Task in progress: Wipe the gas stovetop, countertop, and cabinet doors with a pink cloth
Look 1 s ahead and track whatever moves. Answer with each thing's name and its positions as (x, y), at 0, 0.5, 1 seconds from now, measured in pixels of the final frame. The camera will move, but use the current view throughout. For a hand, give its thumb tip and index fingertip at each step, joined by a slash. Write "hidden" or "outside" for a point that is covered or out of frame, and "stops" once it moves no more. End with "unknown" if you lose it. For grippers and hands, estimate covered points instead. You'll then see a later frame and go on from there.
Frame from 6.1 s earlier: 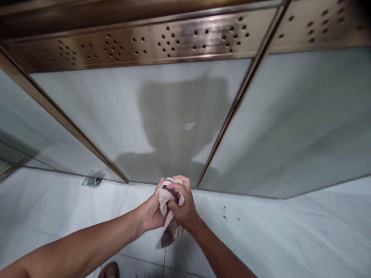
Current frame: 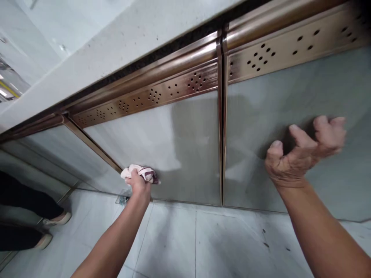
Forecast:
pink cloth: hidden (205, 174) (237, 144)
right hand: (273, 147)/(286, 129) (215, 175)/(220, 139) (230, 156)/(241, 130)

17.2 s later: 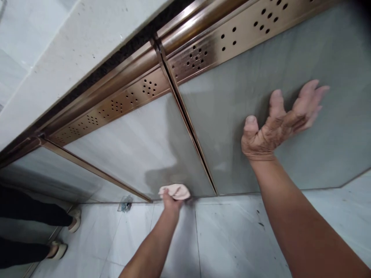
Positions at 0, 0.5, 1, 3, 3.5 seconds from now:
pink cloth: (175, 192) (176, 182) (177, 168) (154, 197) hidden

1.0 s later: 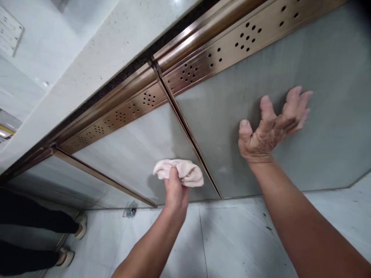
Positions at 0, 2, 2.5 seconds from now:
pink cloth: (179, 171) (158, 201) hidden
left hand: (178, 164)/(179, 164) (157, 195)/(154, 196) unknown

